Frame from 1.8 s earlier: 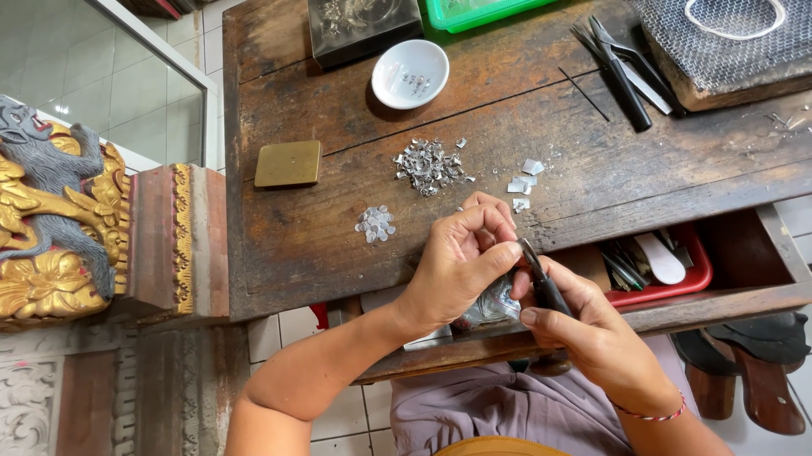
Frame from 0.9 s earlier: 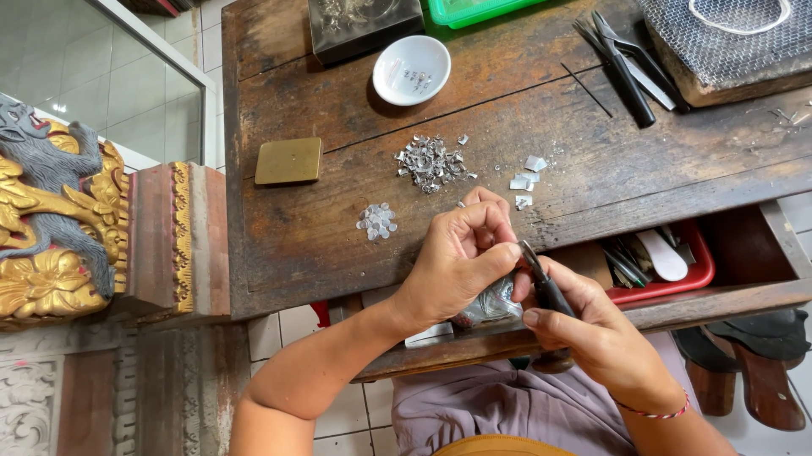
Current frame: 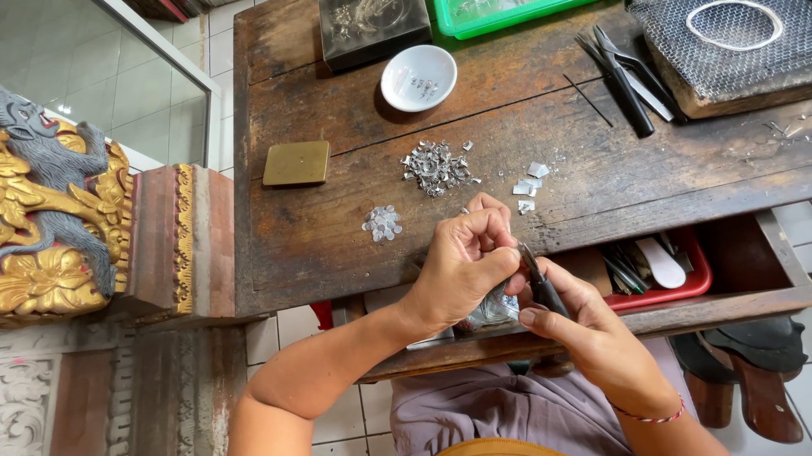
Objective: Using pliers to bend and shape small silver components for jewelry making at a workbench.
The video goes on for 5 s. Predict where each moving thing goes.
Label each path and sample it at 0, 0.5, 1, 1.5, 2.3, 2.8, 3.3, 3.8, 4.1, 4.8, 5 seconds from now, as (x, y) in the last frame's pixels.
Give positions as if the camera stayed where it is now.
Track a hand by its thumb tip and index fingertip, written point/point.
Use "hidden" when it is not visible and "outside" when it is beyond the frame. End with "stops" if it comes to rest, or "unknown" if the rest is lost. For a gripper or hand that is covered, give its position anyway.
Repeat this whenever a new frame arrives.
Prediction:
black-handled pliers: (542, 288) (544, 291) (545, 285) (543, 292) (548, 278) (547, 262) (538, 251) (541, 266) (539, 269) stops
small silver piece: (519, 248) (518, 250) (521, 243) (519, 249) (521, 236) (516, 223) (517, 213) (520, 223) (519, 229) stops
left hand: (515, 254)/(504, 261) (514, 255)/(505, 261) (520, 248)/(509, 255) (517, 255)/(506, 260) (520, 241)/(513, 246) (510, 231)/(510, 234) (514, 222)/(505, 226) (520, 227)/(509, 239) (515, 242)/(506, 247) (514, 248)/(500, 256) (515, 247)/(500, 257)
right hand: (520, 312)/(507, 289) (521, 317)/(516, 303) (522, 310)/(515, 295) (523, 315)/(515, 305) (526, 303)/(521, 292) (524, 286)/(518, 276) (515, 276)/(514, 265) (516, 288)/(518, 279) (518, 293)/(513, 281) (521, 300)/(508, 281) (520, 302)/(509, 284)

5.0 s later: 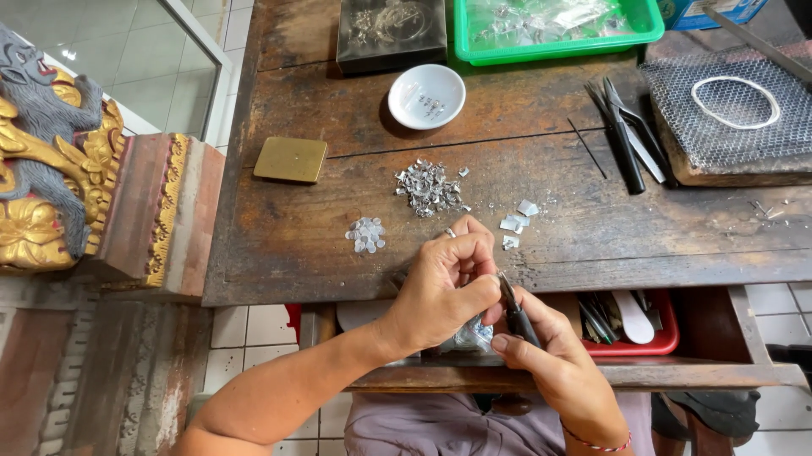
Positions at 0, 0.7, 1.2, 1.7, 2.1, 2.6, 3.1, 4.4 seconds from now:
left hand: (496, 288)/(480, 296) (497, 288)/(484, 292) (507, 283)/(491, 292) (501, 288)/(485, 293) (501, 277)/(484, 281) (493, 273)/(478, 278) (492, 273)/(474, 276) (410, 182)/(412, 186)
right hand: (493, 341)/(485, 321) (495, 340)/(493, 329) (495, 334)/(490, 323) (498, 342)/(495, 330) (498, 336)/(494, 328) (494, 335)/(475, 283) (492, 335)/(486, 323) (678, 318)/(664, 296)

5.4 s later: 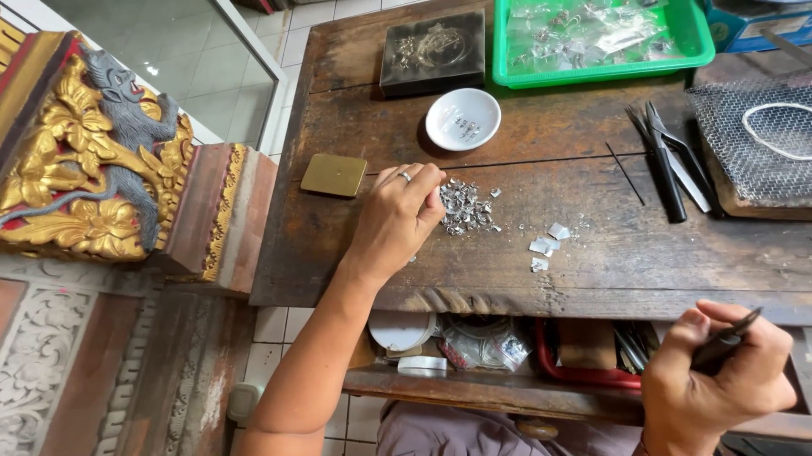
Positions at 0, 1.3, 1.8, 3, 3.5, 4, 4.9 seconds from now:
black-handled pliers: (721, 345) (693, 329) (692, 326) (565, 327) (566, 344) (554, 340) (545, 340)
small silver piece: hidden hidden hidden (537, 291) (537, 301) (530, 299) (522, 298)
left hand: (429, 189)/(440, 187) (440, 173)/(442, 183) (533, 269)/(519, 268) (536, 297)/(523, 272) (508, 304)/(521, 301) (526, 304)/(523, 307) (521, 306)/(506, 311)
right hand: (709, 313)/(712, 309) (680, 308)/(686, 297) (677, 302)/(678, 297) (558, 326)/(562, 293) (539, 349)/(531, 335) (528, 347)/(531, 344) (519, 351)/(516, 338)

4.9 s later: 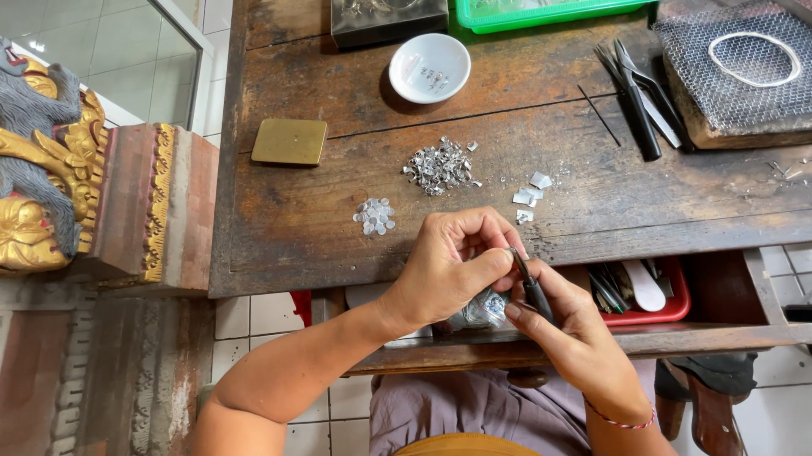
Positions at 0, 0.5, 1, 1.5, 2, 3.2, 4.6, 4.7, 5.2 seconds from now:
black-handled pliers: (533, 291) (533, 292) (534, 293) (535, 295) (536, 294) (547, 301) (556, 306) (552, 311) (546, 313)
small silver piece: (510, 251) (510, 251) (508, 253) (507, 254) (511, 252) (481, 283) (491, 278) (491, 277) (504, 295)
left hand: (509, 259)/(496, 266) (513, 258)/(495, 265) (512, 259)/(491, 267) (507, 257)/(492, 265) (509, 254)/(497, 263) (482, 291)/(484, 299) (492, 290)/(497, 277) (493, 290)/(497, 277) (496, 298)/(501, 296)
right hand: (507, 305)/(503, 293) (510, 309)/(503, 300) (512, 314)/(508, 308) (516, 319)/(514, 315) (518, 319)/(519, 316) (518, 302)/(502, 276) (549, 303)/(532, 273) (553, 312)/(532, 275) (553, 309)/(523, 276)

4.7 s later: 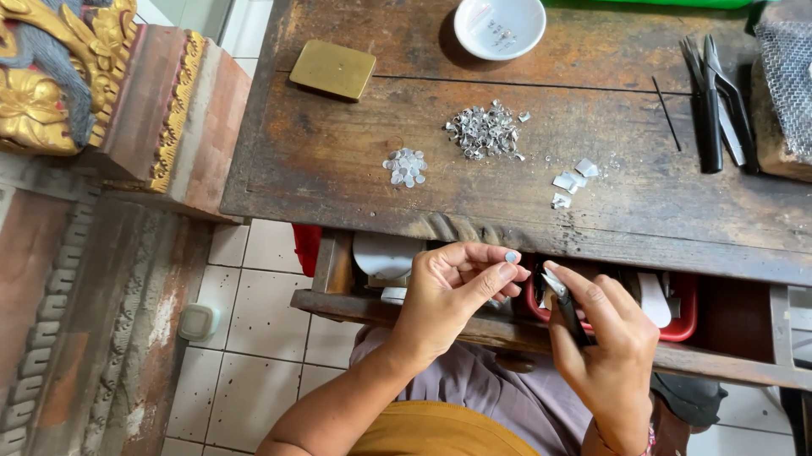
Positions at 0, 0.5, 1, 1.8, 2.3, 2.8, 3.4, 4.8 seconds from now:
black-handled pliers: (565, 304) (559, 304) (543, 309) (541, 307) (543, 309) (548, 314) (575, 298) (571, 288)
small silver piece: (513, 256) (525, 275) (508, 281) (508, 275) (510, 275) (506, 276) (509, 272) (527, 278)
left hand: (513, 269)/(518, 258) (517, 277)/(522, 276) (511, 286)/(515, 290) (510, 279)/(512, 284) (506, 279)/(509, 281) (502, 277)/(504, 283) (500, 275)/(511, 276) (528, 295)/(532, 283)
right hand: (564, 305)/(554, 263) (565, 303)/(546, 262) (545, 307)/(528, 265) (545, 318)/(524, 274) (551, 328)/(525, 282) (548, 337)/(529, 283) (576, 314)/(555, 274) (574, 308)/(555, 264)

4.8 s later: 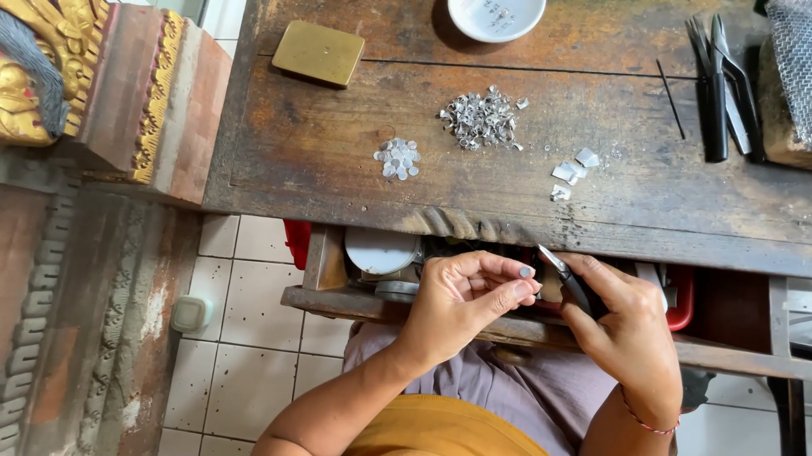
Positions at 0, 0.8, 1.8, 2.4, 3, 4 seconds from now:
black-handled pliers: (570, 280) (579, 322) (625, 294) (617, 296) (611, 294) (603, 289)
small silver piece: (527, 271) (535, 268) (524, 260) (527, 262) (518, 262) (516, 257)
left hand: (527, 289)/(531, 276) (525, 274)/(539, 270) (514, 262)/(527, 247) (528, 281)/(530, 246) (514, 263)/(517, 258) (522, 269)/(518, 252)
right hand: (573, 300)/(554, 256) (574, 322)/(545, 276) (603, 281)/(604, 252) (597, 282)/(598, 257) (592, 278)/(586, 248) (589, 277)/(582, 251)

